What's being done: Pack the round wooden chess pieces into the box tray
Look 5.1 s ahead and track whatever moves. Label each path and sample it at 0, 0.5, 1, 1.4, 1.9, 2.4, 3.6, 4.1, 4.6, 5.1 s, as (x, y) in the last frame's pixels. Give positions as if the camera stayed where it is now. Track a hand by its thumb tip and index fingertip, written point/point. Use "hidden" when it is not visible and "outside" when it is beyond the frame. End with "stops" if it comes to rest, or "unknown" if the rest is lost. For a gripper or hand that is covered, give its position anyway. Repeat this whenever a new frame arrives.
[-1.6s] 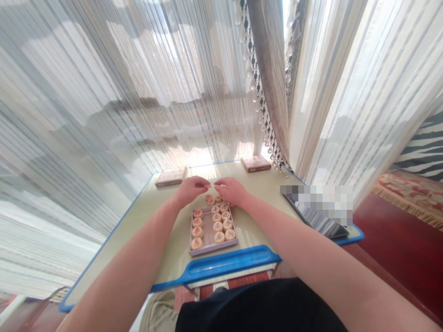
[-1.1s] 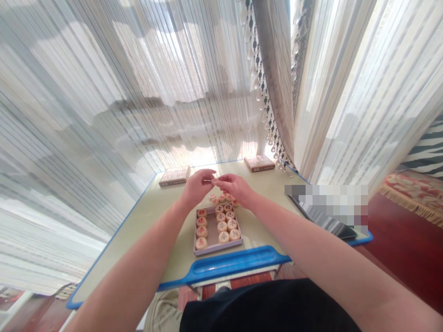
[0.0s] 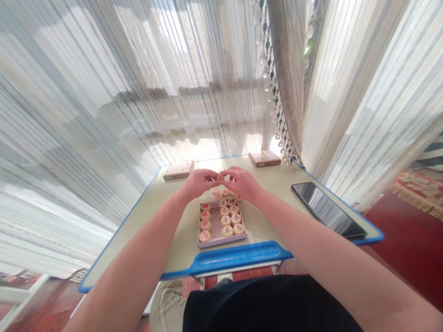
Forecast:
round wooden chess piece: (221, 179) (215, 202) (215, 207) stops
left hand: (222, 183)/(220, 180) (207, 190)/(211, 190) (209, 198)/(214, 199) (208, 199)/(215, 198) (209, 199)/(214, 199) (212, 193)/(217, 190) (217, 192)/(219, 187) (218, 191)/(217, 188) stops
right hand: (222, 182)/(218, 178) (217, 205)/(213, 201) (216, 207)/(213, 204) (215, 207)/(217, 207) (218, 208)/(216, 209) (232, 184)/(230, 185) (233, 189)/(231, 188) (234, 184)/(227, 185) (222, 191)/(218, 193) (220, 195)/(221, 193)

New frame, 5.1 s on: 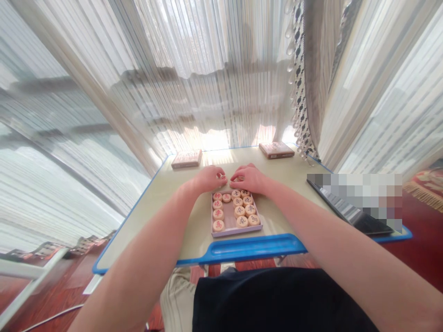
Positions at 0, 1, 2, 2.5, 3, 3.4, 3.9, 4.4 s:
round wooden chess piece: (234, 184) (237, 184) (240, 183) (226, 194) stops
round wooden chess piece: hidden hidden hidden hidden hidden hidden (251, 174) (224, 191)
left hand: (227, 181)/(224, 177) (227, 180)/(223, 173) (226, 179)/(224, 174) (215, 180)/(224, 175) (217, 180)/(224, 176) (219, 179)/(225, 174) (218, 179)/(224, 174) (214, 164)/(220, 165)
right hand: (230, 185)/(231, 183) (235, 184)/(236, 184) (237, 183)/(238, 181) (225, 198)/(226, 194) (224, 199)/(226, 194) (246, 168)/(243, 167) (251, 174)/(250, 172) (225, 193)/(218, 184)

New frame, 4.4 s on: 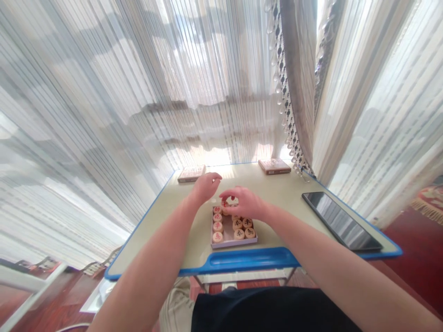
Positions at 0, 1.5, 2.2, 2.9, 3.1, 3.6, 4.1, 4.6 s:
round wooden chess piece: (225, 205) (226, 220) (228, 223) (228, 223) (228, 224) (228, 224) stops
left hand: (217, 180)/(222, 180) (214, 213)/(218, 200) (214, 211)/(217, 200) (214, 210)/(218, 199) (213, 208)/(219, 200) (213, 206)/(219, 200) (215, 208)/(219, 201) (212, 205)/(217, 200)
right hand: (226, 207)/(220, 198) (228, 222)/(221, 216) (230, 224)/(230, 225) (231, 228)/(229, 226) (231, 227)/(232, 226) (231, 225)/(232, 225) (232, 220)/(232, 224) (245, 193)/(244, 194)

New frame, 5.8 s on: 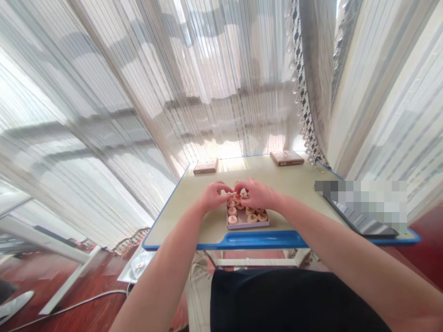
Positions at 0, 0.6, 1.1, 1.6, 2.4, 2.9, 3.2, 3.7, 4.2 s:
round wooden chess piece: hidden hidden hidden hidden (261, 174) (241, 208) (242, 216) stops
left hand: (231, 196)/(233, 193) (228, 196)/(232, 192) (227, 196)/(232, 192) (224, 189)/(229, 190) unknown
right hand: (241, 201)/(235, 195) (241, 203)/(238, 205) (242, 206)/(238, 204) (251, 183)/(250, 186) (257, 175)/(257, 173) (239, 212)/(242, 206) (237, 223)/(242, 215) (241, 222)/(243, 215) (249, 221)/(245, 219)

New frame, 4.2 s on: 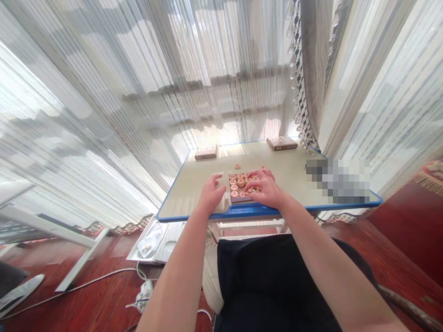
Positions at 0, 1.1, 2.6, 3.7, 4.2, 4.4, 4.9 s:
round wooden chess piece: hidden hidden (271, 184) (257, 182) (243, 188) stops
right hand: (248, 194)/(244, 194) (246, 186)/(244, 185) (272, 184)/(271, 182) (255, 183)/(257, 179) (242, 188)/(245, 184) stops

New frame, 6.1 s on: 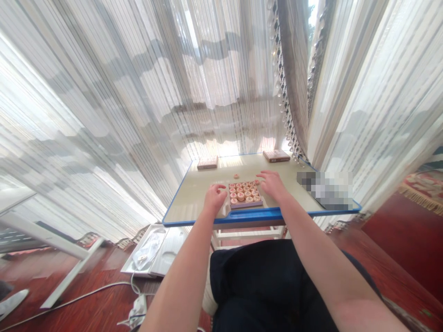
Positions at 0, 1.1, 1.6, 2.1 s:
right hand: (264, 182)/(256, 178) (266, 196)/(265, 194) (266, 196)/(261, 192) (265, 194)/(263, 191)

